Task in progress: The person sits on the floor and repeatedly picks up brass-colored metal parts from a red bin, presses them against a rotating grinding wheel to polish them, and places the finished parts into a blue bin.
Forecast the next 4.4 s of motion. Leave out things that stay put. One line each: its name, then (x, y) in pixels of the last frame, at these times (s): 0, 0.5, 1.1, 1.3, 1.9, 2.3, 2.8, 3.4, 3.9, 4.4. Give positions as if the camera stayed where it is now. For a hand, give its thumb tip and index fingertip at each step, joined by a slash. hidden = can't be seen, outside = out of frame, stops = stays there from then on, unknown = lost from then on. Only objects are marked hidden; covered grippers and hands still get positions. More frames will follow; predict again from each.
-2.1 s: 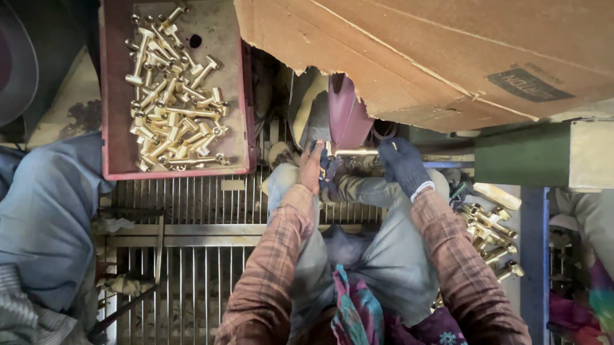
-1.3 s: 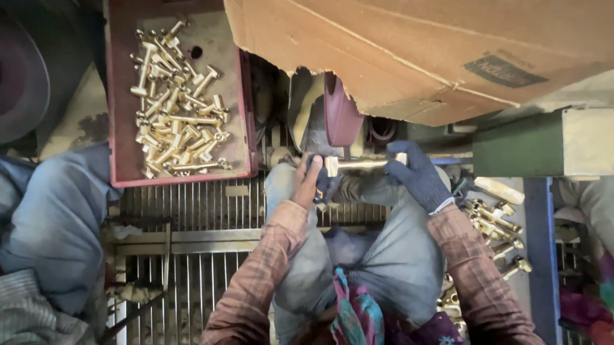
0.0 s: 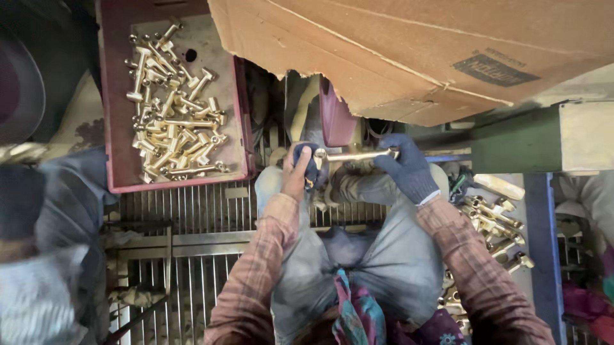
brass T-shaped pipe fitting: (357, 156) (348, 148) (339, 173) (329, 159) (323, 151) (319, 152) (324, 154) (332, 163) (360, 158) (355, 155)
left hand: (309, 148)/(312, 147) (308, 141)/(317, 150) (304, 179)/(297, 163) (295, 165)/(289, 152) (292, 143)/(290, 151) (286, 137)/(285, 154) (292, 154)/(289, 142) (296, 163)/(299, 166) (314, 145)/(320, 149) (311, 145)/(307, 146)
right hand: (379, 159)/(385, 143) (369, 138)/(373, 147) (379, 179)/(375, 160) (368, 163)/(362, 148) (358, 147)/(351, 147) (354, 146)/(347, 156) (362, 155)/(354, 142) (359, 156)/(360, 151) (386, 154)/(386, 144) (376, 145)/(375, 145)

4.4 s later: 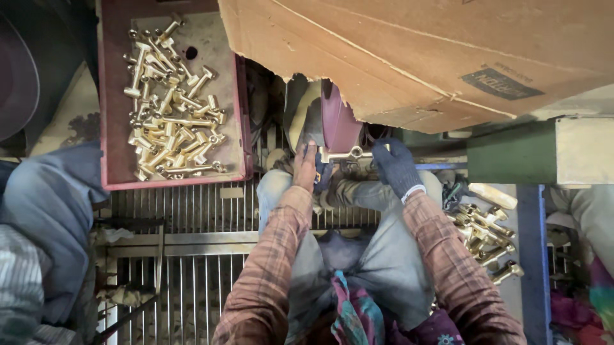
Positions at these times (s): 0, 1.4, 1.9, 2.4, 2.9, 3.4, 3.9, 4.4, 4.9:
brass T-shaped pipe fitting: (354, 155) (352, 152) (350, 156) (321, 152) (316, 149) (320, 155) (315, 151) (308, 158) (234, 93)
left hand: (311, 143)/(306, 144) (308, 140)/(313, 138) (313, 163)/(309, 153) (295, 151)/(290, 144) (286, 139)/(284, 146) (290, 161)/(286, 146) (289, 144)/(290, 137) (279, 145)/(278, 147) (249, 145)/(229, 141)
right hand: (376, 145)/(375, 146) (375, 148)/(376, 152) (383, 158)/(374, 153) (360, 154)/(354, 143) (355, 144)/(349, 149) (364, 160)/(358, 146) (356, 148)/(350, 146) (348, 161)/(345, 174) (476, 235)/(469, 234)

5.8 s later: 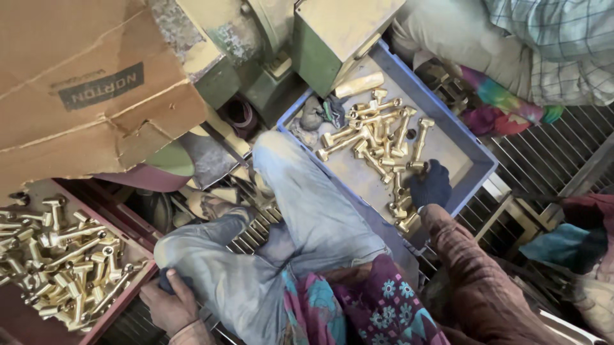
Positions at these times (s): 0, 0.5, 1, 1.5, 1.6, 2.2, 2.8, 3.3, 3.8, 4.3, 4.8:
brass T-shaped pipe fitting: hidden hidden (425, 146) (241, 197) (221, 222) (202, 210) (200, 211) (199, 212) (203, 210) (205, 211) (198, 213)
left hand: (173, 271)/(159, 279) (179, 265)/(162, 280) (187, 269)/(164, 270) (172, 253)/(178, 239) (164, 255)/(174, 240) (162, 239)/(173, 231) (166, 235)/(177, 228) (173, 234)/(181, 229) (182, 231)/(191, 224) (173, 242)/(180, 237) (160, 238)/(167, 230)
right hand: (412, 177)/(429, 162) (400, 176)/(410, 157) (410, 152)/(420, 140) (271, 184)/(261, 172) (244, 203)/(234, 195) (215, 201)/(207, 186) (204, 201)/(202, 189) (196, 199)/(210, 200) (206, 197)/(212, 193) (215, 195)/(213, 187) (206, 201)/(203, 186)

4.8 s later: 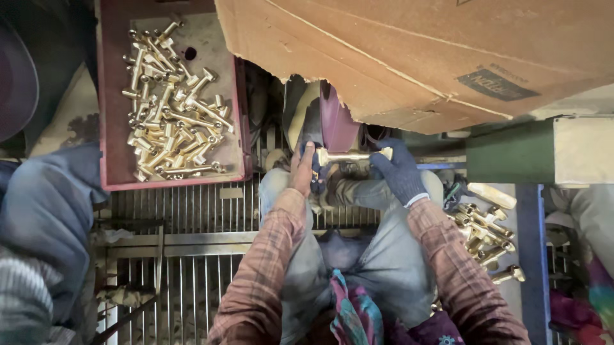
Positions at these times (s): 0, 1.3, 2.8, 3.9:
brass T-shaped pipe fitting: (353, 156) (327, 157) (319, 147) (320, 148)
left hand: (311, 142)/(316, 142) (288, 153)/(286, 146) (283, 140)/(283, 147) (285, 139)/(290, 134)
right hand: (374, 156)/(380, 145) (361, 161)/(363, 139) (357, 138)/(350, 143) (357, 146)/(350, 141)

